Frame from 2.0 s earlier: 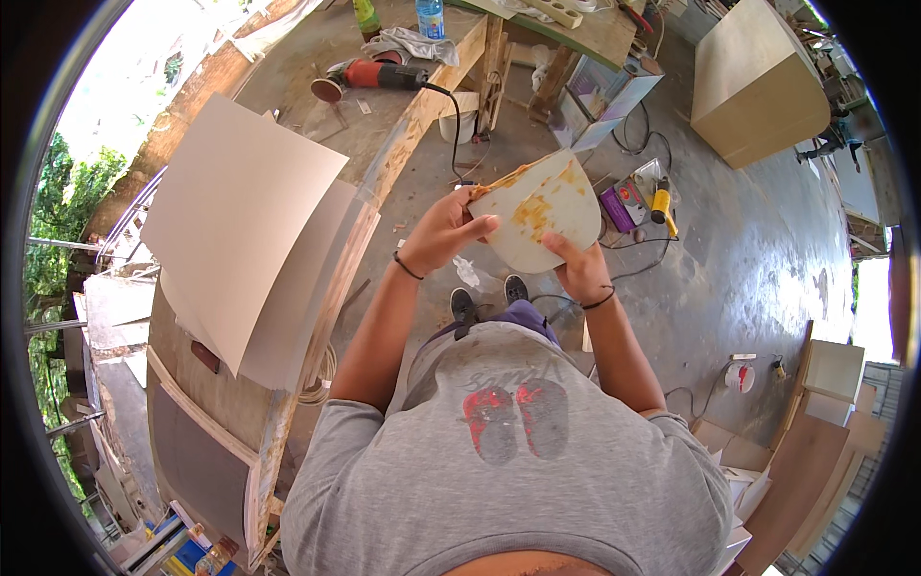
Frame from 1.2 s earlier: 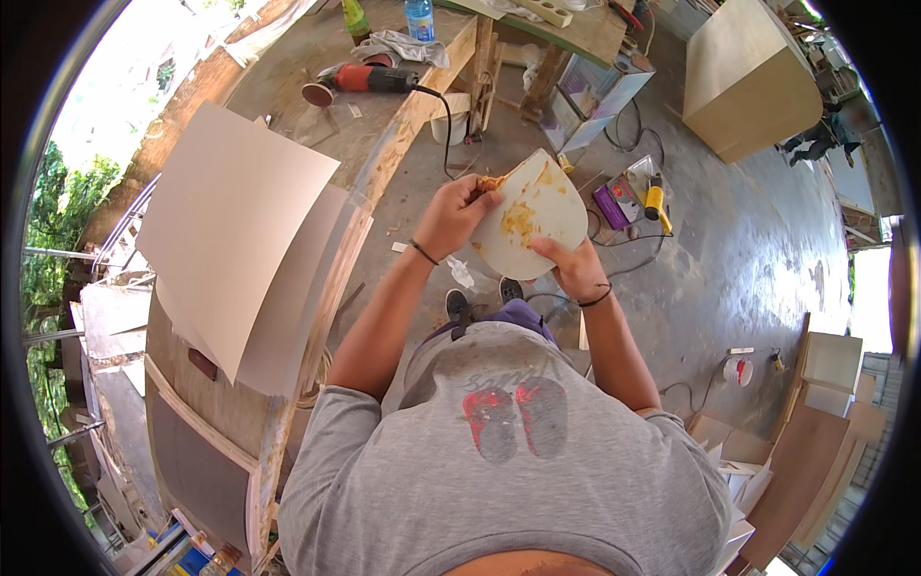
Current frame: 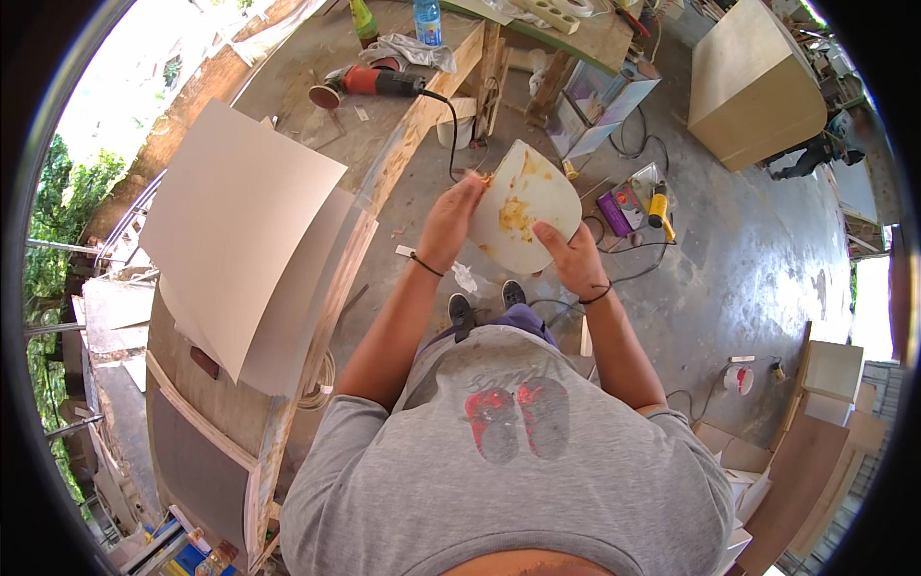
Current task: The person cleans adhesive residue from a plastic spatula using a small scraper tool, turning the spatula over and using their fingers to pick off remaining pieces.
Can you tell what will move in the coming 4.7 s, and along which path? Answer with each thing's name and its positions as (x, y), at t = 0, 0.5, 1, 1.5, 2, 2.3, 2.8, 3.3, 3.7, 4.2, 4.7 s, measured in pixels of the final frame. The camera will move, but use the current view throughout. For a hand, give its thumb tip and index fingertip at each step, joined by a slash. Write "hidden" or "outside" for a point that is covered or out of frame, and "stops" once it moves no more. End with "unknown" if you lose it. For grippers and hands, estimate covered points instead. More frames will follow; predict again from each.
white plastic spatula with glue stains: (525, 207) (524, 212) (528, 229) (506, 240) (525, 244) (522, 249) (523, 217) (530, 211) (538, 219) (539, 208) (528, 213)
small orange-brown scraping lump: (484, 179) (481, 174) (473, 162) (484, 169) (494, 177) (519, 171) (473, 159) (479, 200) (480, 184) (466, 175) hidden
left hand: (480, 179)/(496, 185) (488, 178)/(493, 187) (480, 174)/(487, 163) (502, 164)/(504, 183) (504, 187)/(505, 193) (521, 184)/(514, 194) (481, 160)/(485, 173) (488, 205)/(497, 205) (485, 189)/(491, 196) (469, 182)/(486, 184) (439, 167)/(453, 174)
right hand: (537, 225)/(529, 217) (532, 233)/(523, 226) (545, 247)/(536, 231) (519, 255)/(511, 241) (542, 252)/(530, 241) (545, 255)/(532, 245) (552, 244)/(521, 212) (564, 249)/(527, 222) (532, 246)/(527, 224) (536, 231)/(531, 216) (526, 246)/(527, 218)

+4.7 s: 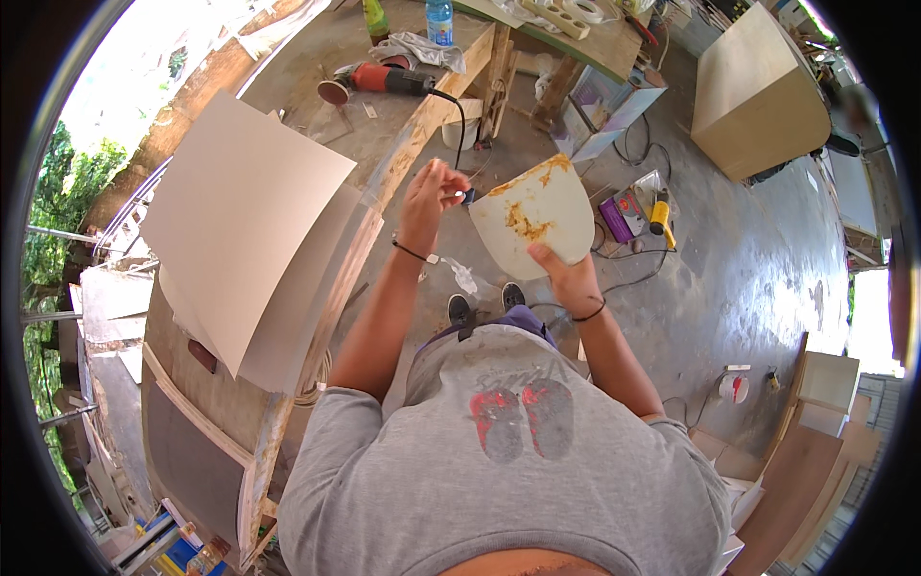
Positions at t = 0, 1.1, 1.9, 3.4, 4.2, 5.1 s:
white plastic spatula with glue stains: (534, 216) (531, 219) (524, 188) (529, 145) (527, 161) (530, 164)
small orange-brown scraping lump: hidden (488, 183) (491, 151) (480, 105) hidden hidden
left hand: (447, 167)/(461, 175) (496, 191)/(497, 196) (491, 152)/(499, 175) (491, 104)/(493, 117) (496, 108)/(503, 124) (449, 104)/(456, 108)
right hand: (531, 249)/(533, 221) (533, 240)/(526, 224) (530, 209)/(522, 197) (548, 153)/(530, 149) (550, 169)/(523, 125) (546, 174)/(522, 131)

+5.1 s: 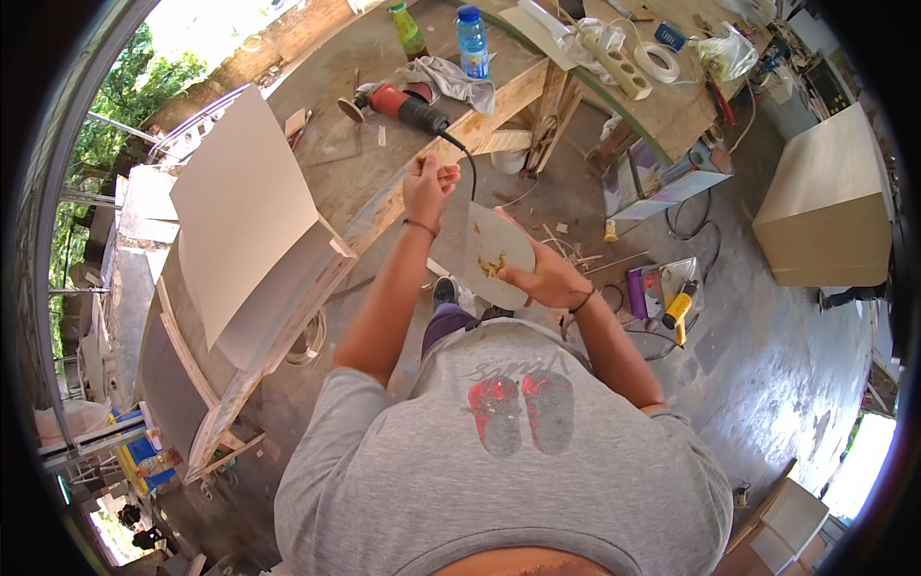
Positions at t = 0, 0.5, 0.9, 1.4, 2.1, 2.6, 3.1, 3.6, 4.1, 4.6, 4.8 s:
white plastic spatula with glue stains: (498, 255) (507, 230) (509, 226) (506, 230) (501, 223) (516, 239) (525, 210) (519, 207) (534, 200) (524, 214) (529, 210)
small orange-brown scraping lump: hidden (475, 187) hidden hidden hidden (460, 194) (471, 204) (456, 200) (475, 163) (484, 184) (483, 189)
left hand: (443, 160)/(452, 165) (494, 197)/(494, 196) (480, 164)/(492, 188) (460, 165)/(477, 176) (466, 169)/(471, 179) (485, 222)/(471, 191) (503, 232)/(495, 200) (498, 215)/(477, 208) (519, 204)/(488, 174) (512, 194)/(506, 195) (512, 212)/(507, 197)
right hand: (507, 273)/(505, 212) (513, 253)/(508, 228) (508, 249)/(508, 206) (505, 250)/(519, 192) (502, 261)/(495, 228) (545, 247)/(530, 220) (544, 223)/(540, 199) (525, 233)/(532, 206) (538, 227)/(536, 200) (526, 236)/(522, 210) (541, 228)/(532, 206)

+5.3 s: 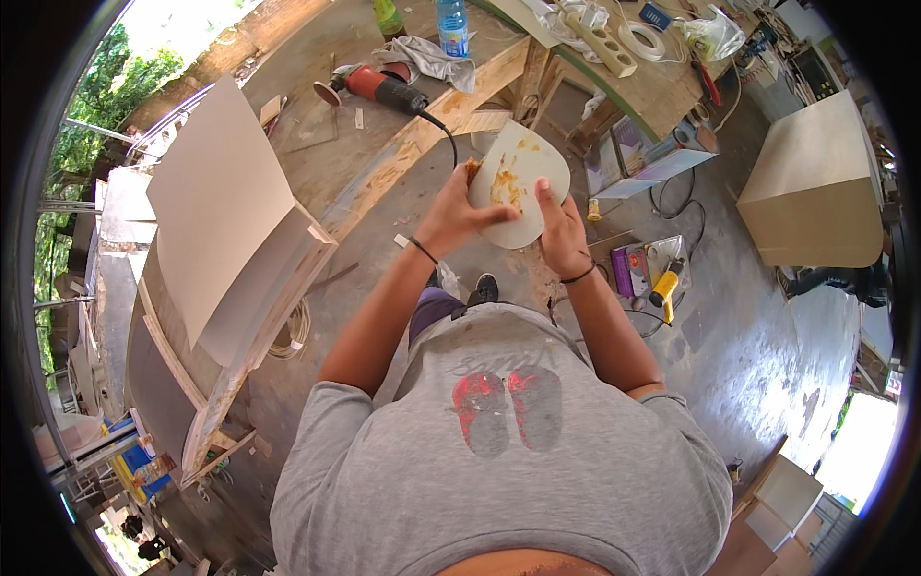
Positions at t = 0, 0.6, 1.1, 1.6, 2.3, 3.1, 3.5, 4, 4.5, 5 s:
white plastic spatula with glue stains: (518, 184) (493, 206) (499, 201) (514, 194) (518, 181) (502, 181) (510, 180) (509, 187) (491, 186) (481, 200)
small orange-brown scraping lump: (471, 168) (458, 185) (459, 180) (467, 176) (463, 153) (455, 144) (463, 149) (469, 148) (451, 138) (434, 129)
left hand: (508, 195)/(493, 169) (487, 195)/(477, 190) (491, 180)/(483, 188) (494, 198)/(493, 184) (497, 178)/(494, 165) (486, 155)/(473, 157) (488, 153)/(486, 161) (481, 149)/(487, 162) (450, 137)/(474, 161) (456, 127)/(458, 145)
right hand: (543, 180)/(525, 175) (497, 215)/(497, 192) (498, 214)/(498, 193) (525, 202)/(516, 188) (534, 199)/(521, 178) (505, 208)/(499, 183) (515, 197)/(512, 172) (515, 206)/(512, 182) (495, 214)/(505, 159) (487, 232)/(483, 202)

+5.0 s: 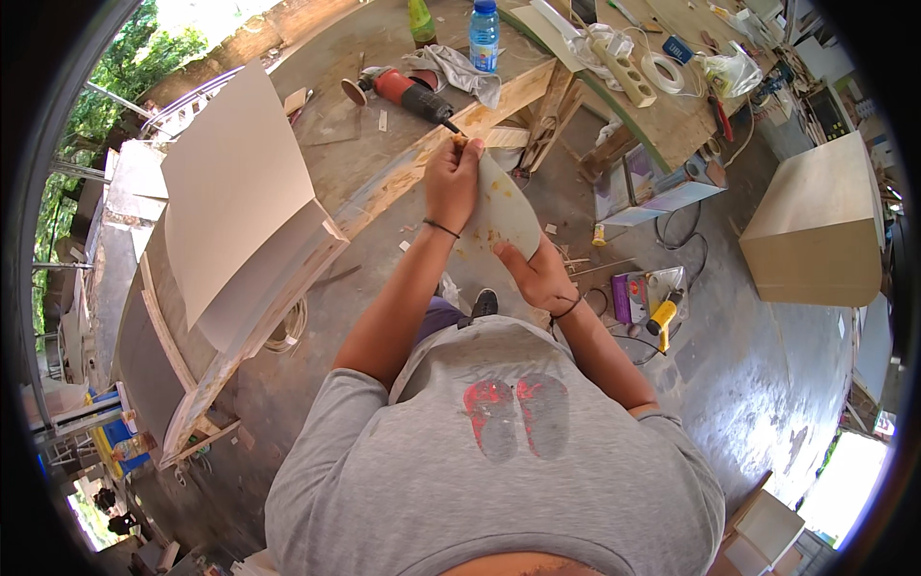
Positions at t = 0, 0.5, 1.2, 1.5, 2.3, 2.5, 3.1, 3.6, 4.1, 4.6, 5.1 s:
white plastic spatula with glue stains: (498, 213) (522, 204) (532, 203) (536, 201) (524, 208) (540, 198) (523, 206) (530, 210) (506, 242) (514, 266) (508, 273)
small orange-brown scraping lump: (459, 140) (488, 152) (477, 160) (486, 162) (454, 166) (470, 174) (472, 176) (473, 177) hidden hidden hidden
left hand: (480, 140)/(480, 158) (503, 164)/(504, 169) (486, 160)/(502, 168) (492, 169)/(504, 176) (465, 166)/(476, 176) (479, 176)/(490, 183) (449, 164)/(457, 178) (481, 182)/(477, 194) (456, 180)/(474, 182) (497, 234)/(503, 172) (499, 254)/(525, 212)
right hand: (501, 245)/(500, 215) (527, 229)/(523, 203) (550, 219)/(541, 199) (551, 220)/(543, 199) (541, 224)/(541, 199) (560, 212)/(555, 190) (538, 227)/(538, 201) (550, 226)/(539, 206) (536, 272)/(501, 257) (509, 219)/(516, 183) (522, 222)/(518, 232)

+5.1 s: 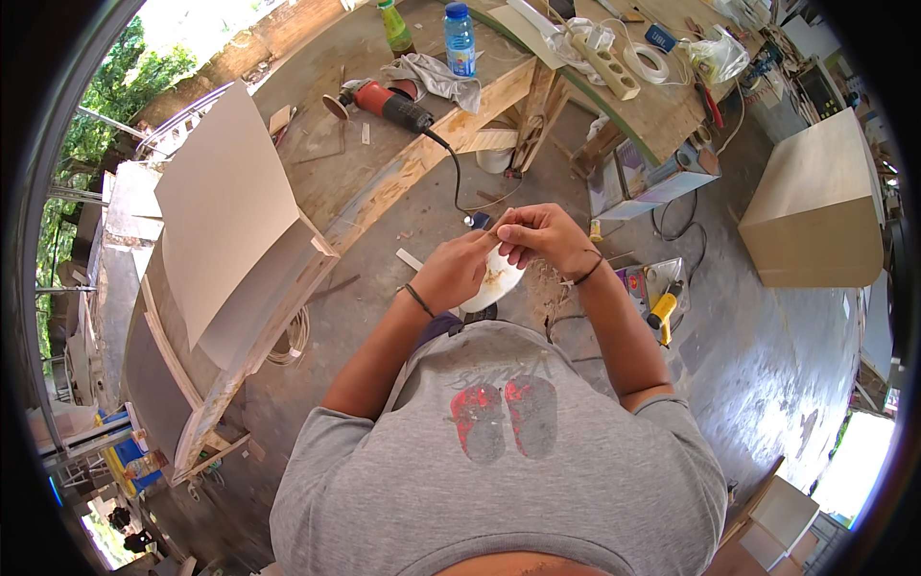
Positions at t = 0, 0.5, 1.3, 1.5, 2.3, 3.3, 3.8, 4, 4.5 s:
white plastic spatula with glue stains: (494, 279) (486, 278) (461, 276) (451, 267) (469, 244) (325, 399) (339, 443) (339, 443) (320, 440)
left hand: (483, 261)/(507, 217) (465, 260)/(482, 207) (425, 264)/(433, 210) (412, 260)/(415, 209) (432, 248)/(425, 208) (327, 335)/(406, 327) (325, 393)/(400, 365) (330, 392)/(407, 372) (306, 389)/(379, 366)
right hand: (502, 228)/(500, 239) (529, 210)/(522, 214) (545, 190)/(542, 175) (557, 223)/(553, 177) (514, 225)/(509, 215) (397, 316)/(390, 319) (371, 342)/(380, 345) (374, 332)/(389, 349) (354, 345)/(360, 356)

